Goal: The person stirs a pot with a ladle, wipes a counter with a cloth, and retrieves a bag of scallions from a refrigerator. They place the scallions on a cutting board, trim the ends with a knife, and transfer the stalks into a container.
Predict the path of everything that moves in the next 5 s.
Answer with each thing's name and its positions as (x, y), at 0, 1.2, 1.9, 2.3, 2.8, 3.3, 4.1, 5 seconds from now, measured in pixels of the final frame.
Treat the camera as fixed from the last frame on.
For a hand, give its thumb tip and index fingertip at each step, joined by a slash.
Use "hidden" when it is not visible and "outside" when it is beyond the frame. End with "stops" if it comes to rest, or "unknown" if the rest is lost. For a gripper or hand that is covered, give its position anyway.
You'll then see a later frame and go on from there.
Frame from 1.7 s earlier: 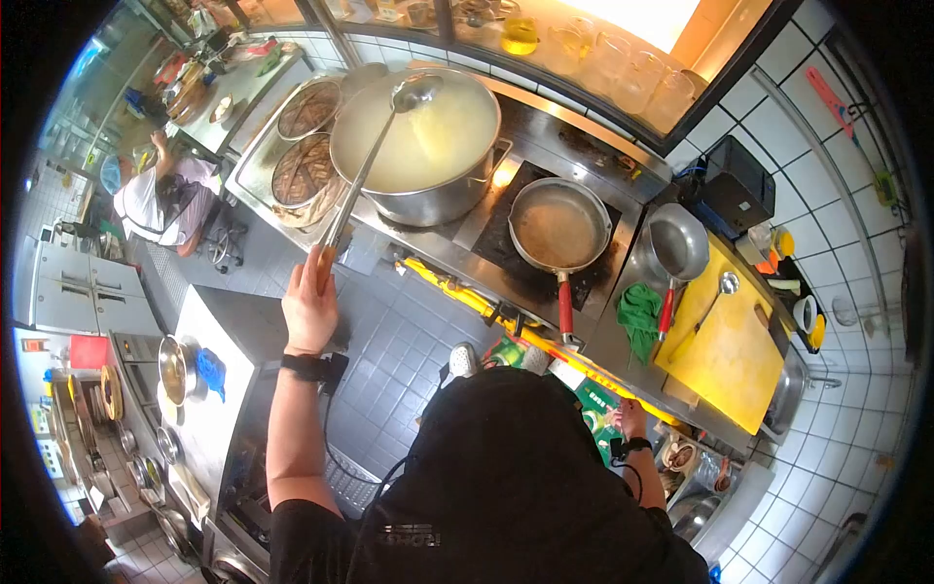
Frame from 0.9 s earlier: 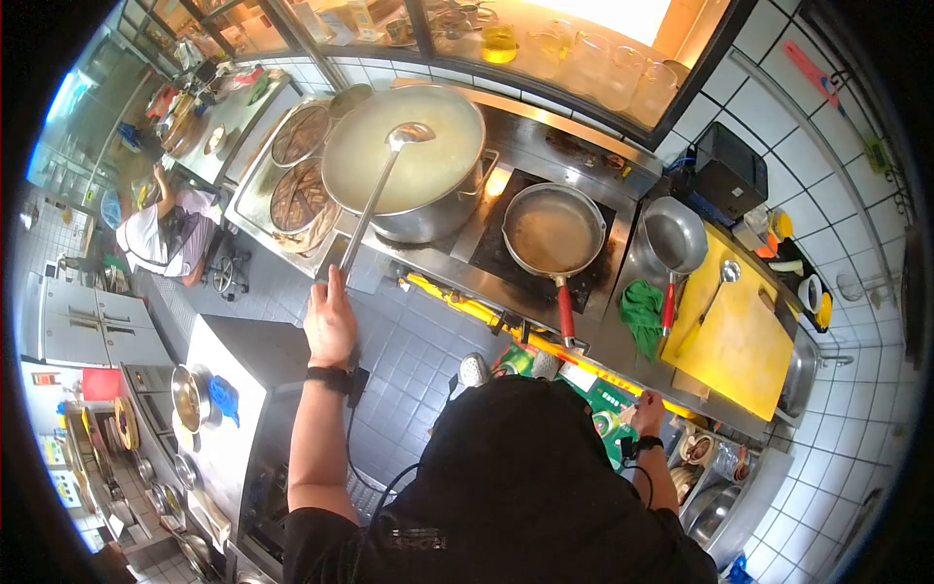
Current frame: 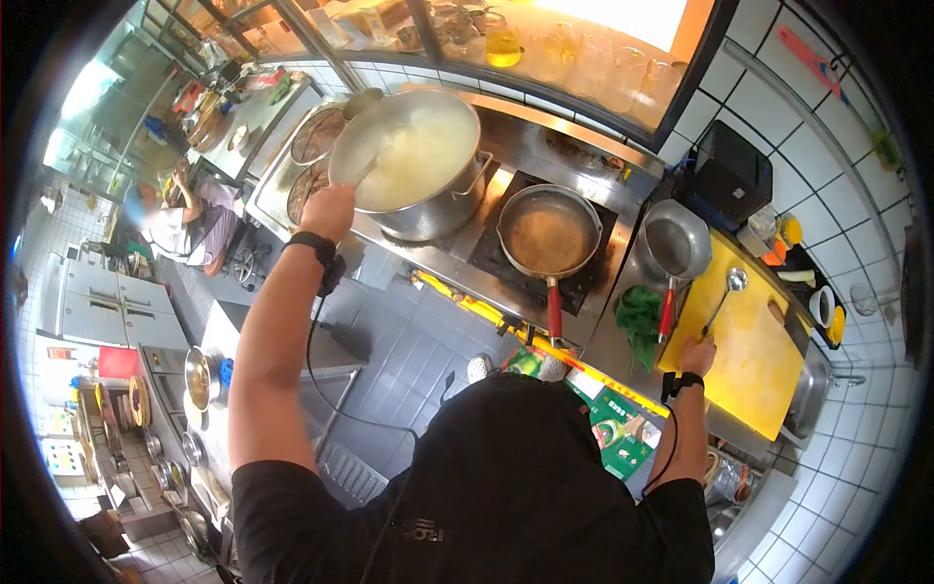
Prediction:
long steel ladle with wooden grip: (363, 172) (365, 213) (363, 238) (364, 232) (367, 230) (370, 232) (368, 225) (611, 242)
small ladle with yellow handle: (718, 308) (655, 264) (431, 168) (480, 191) (480, 190) (483, 198) (486, 212) (725, 318)
left hand: (342, 201)/(341, 202) (332, 277)/(344, 263) (348, 333)/(339, 311) (355, 334)/(345, 314) (359, 334)/(349, 314) (363, 332)/(352, 314) (362, 325)/(351, 305) (456, 301)/(473, 273)
right hand: (692, 338)/(708, 336) (642, 311)/(652, 291) (464, 222)/(461, 197) (505, 241)/(502, 215) (501, 241)/(499, 217) (500, 247)/(498, 223) (509, 263)/(506, 238) (693, 362)/(702, 352)

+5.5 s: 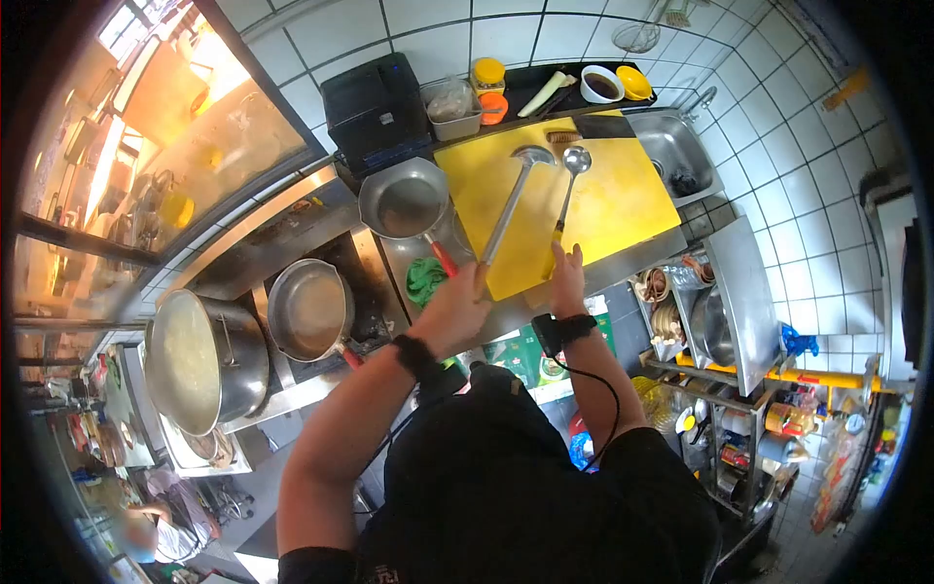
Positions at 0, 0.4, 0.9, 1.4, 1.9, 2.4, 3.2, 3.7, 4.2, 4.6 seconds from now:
long steel ladle with wooden grip: (505, 216) (519, 220) (512, 209) (412, 366) hidden hidden hidden hidden hidden hidden
small ladle with yellow handle: (566, 201) (574, 182) (574, 182) (574, 182) hidden hidden hidden hidden hidden hidden
left hand: (485, 301)/(479, 273) (515, 302)/(505, 286) (323, 422)/(306, 396) (404, 524)/(403, 524) (459, 546)/(463, 543) (423, 546)/(428, 544) (304, 574)/(309, 571) (262, 569)/(265, 567) (238, 559)/(242, 561) (238, 562)/(244, 563)
right hand: (556, 249)/(562, 244) (508, 301)/(508, 286) (496, 266)/(511, 245) (391, 414)/(363, 380) (383, 490)/(387, 464) (326, 471)/(325, 454) (243, 503)/(241, 494) (219, 501)/(218, 493) (172, 495)/(174, 486) (189, 513)/(190, 508)

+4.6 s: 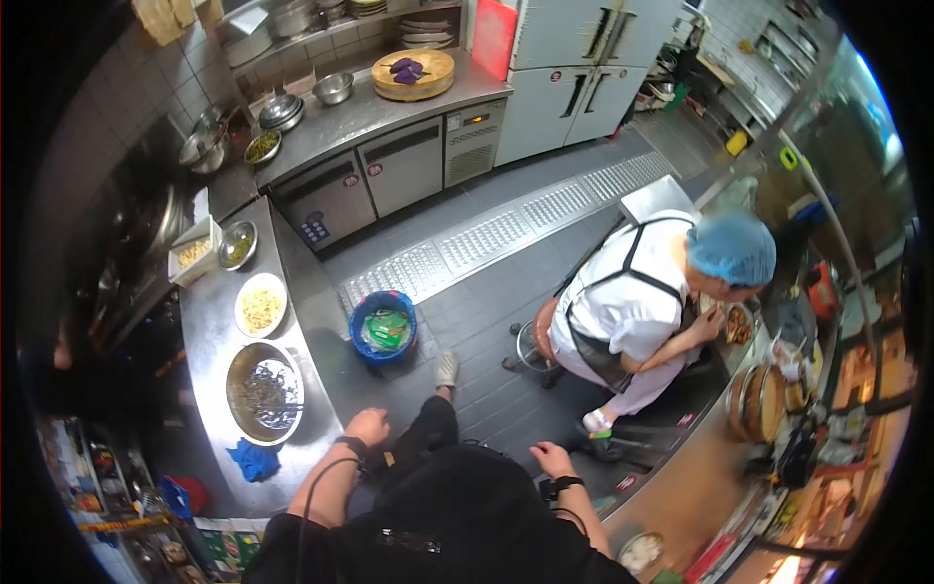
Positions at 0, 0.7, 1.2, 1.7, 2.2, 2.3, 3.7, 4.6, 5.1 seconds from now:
steel bowl of green vegetable strips: (263, 147) (263, 147) (263, 147) (263, 147) (263, 147) (263, 147) (261, 150) (303, 137) (310, 143)
left hand: (387, 425)/(385, 416) (369, 271)/(368, 273) (374, 267)/(373, 278) (322, 144)/(323, 148) (272, 121)/(270, 129) (269, 121)/(267, 128) (266, 167)/(264, 173) (295, 160)/(293, 161) (295, 165)/(293, 164)
right hand: (531, 448)/(538, 444) (519, 284)/(526, 286) (510, 161)/(516, 162) (456, 126)/(462, 127) (436, 135)/(444, 137) (435, 133)/(444, 136) (421, 115)/(425, 119) (443, 143)/(436, 158) (403, 143)/(388, 153)

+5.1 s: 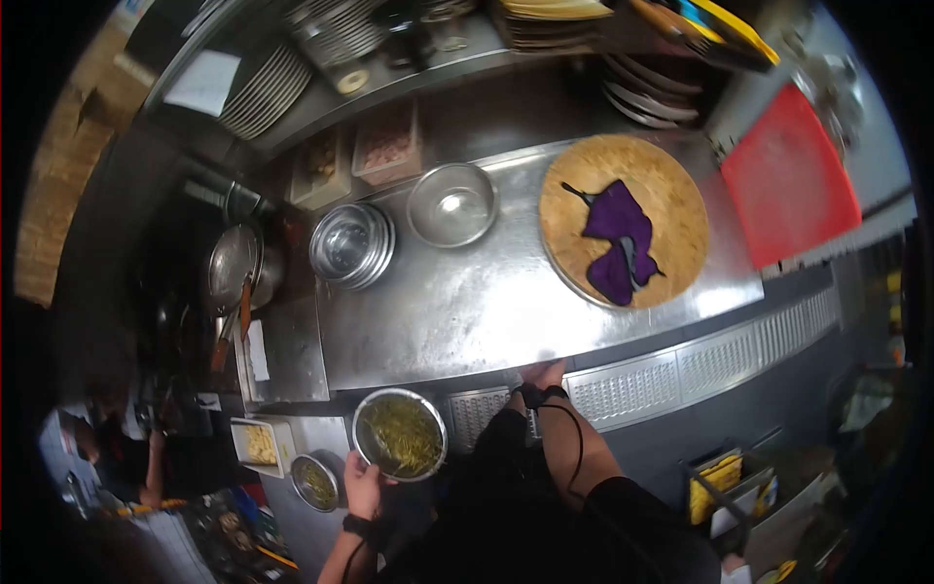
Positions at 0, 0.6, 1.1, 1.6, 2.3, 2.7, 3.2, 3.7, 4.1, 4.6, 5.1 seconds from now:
steel bowl of green vegetable strips: (398, 434) (541, 428) (548, 326) hidden hidden hidden hidden hidden hidden hidden hidden
steel under-counter refrigerator door: hidden (620, 373) (642, 360) (635, 364) (606, 384) (548, 350) stops
empty steel mixing bowl: (452, 204) (452, 204) (452, 204) (452, 204) (452, 204) (452, 204) (452, 247) (738, 361) (826, 378) (902, 355) hidden
left hand: (376, 464)/(373, 452) (504, 436)/(508, 424) (531, 333)/(533, 331) (541, 320)/(537, 318) (525, 429)/(528, 425) (444, 285)/(424, 261) (451, 288)/(433, 281) (689, 407)/(700, 387) (801, 383)/(810, 367) (887, 346)/(891, 339) (902, 318)/(903, 313)
right hand: (567, 346)/(540, 341) (649, 421)/(663, 415) (682, 395)/(704, 381) (684, 402)/(704, 377) (613, 442)/(628, 425) (634, 489)/(647, 485) (641, 516)/(645, 517) (714, 500)/(713, 499) (765, 487)/(763, 488) (789, 461)/(783, 463) (846, 427)/(840, 434)

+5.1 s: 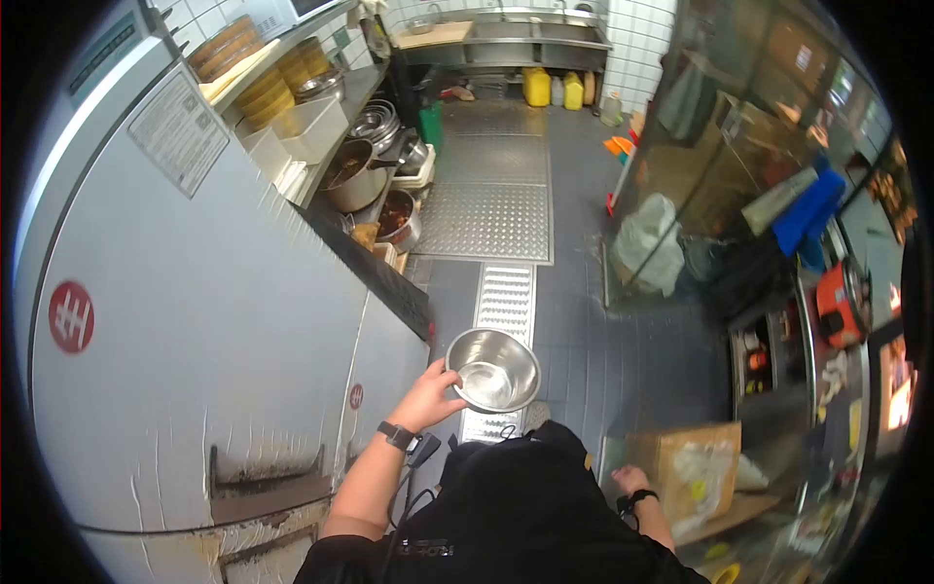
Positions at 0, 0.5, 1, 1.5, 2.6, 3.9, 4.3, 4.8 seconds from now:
empty steel mixing bowl: (492, 371) (442, 174) (399, 71) (366, 48) (381, 36) hidden hidden hidden
translucent rectangular plastic tub: (311, 128) (311, 128) (311, 128) (311, 128) (370, 143) (497, 564) outside outside
left hand: (465, 405)/(460, 387) (443, 224)/(431, 218) (406, 103)/(397, 101) (367, 71)/(352, 68) (450, 143)/(446, 142) (584, 534)/(553, 529) outside outside
right hand: (611, 475)/(621, 473) (608, 268)/(616, 267) (560, 239)/(564, 242) (541, 144)/(544, 145) (474, 144)/(467, 147) (441, 373)/(432, 383) (438, 467)/(424, 469) (423, 560)/(422, 550)

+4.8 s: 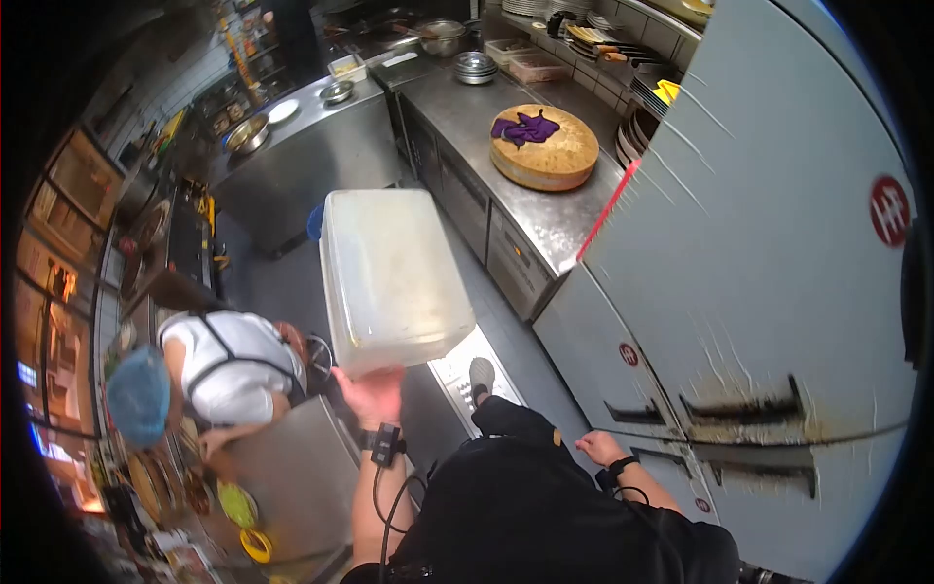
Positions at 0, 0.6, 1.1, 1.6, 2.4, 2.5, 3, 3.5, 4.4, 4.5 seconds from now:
translucent rectangular plastic tub: (394, 277) (426, 87) (464, 88) (432, 77) (437, 71) (438, 70) (435, 66) (469, 72) (478, 71) (479, 74)
purple cloth: (525, 128) (525, 128) (523, 126) (558, 78) (540, 96) (525, 93) (536, 114) (554, 87) stops
left hand: (331, 369)/(358, 345) (407, 126)/(398, 132) (446, 120)/(438, 120) (402, 111)/(397, 106) (412, 103)/(409, 98) (412, 103)/(409, 97) (404, 97)/(401, 92) (433, 104)/(429, 101) (449, 106)/(462, 100) (449, 111)/(462, 106)
right hand: (575, 445)/(580, 446) (521, 181)/(528, 174) (504, 129)/(527, 122) (561, 66)/(564, 70) (526, 91)/(529, 88) (513, 84)/(513, 82) (524, 104)/(532, 106) (531, 61)/(545, 53) (373, 225)/(382, 227) (376, 224)/(384, 228)

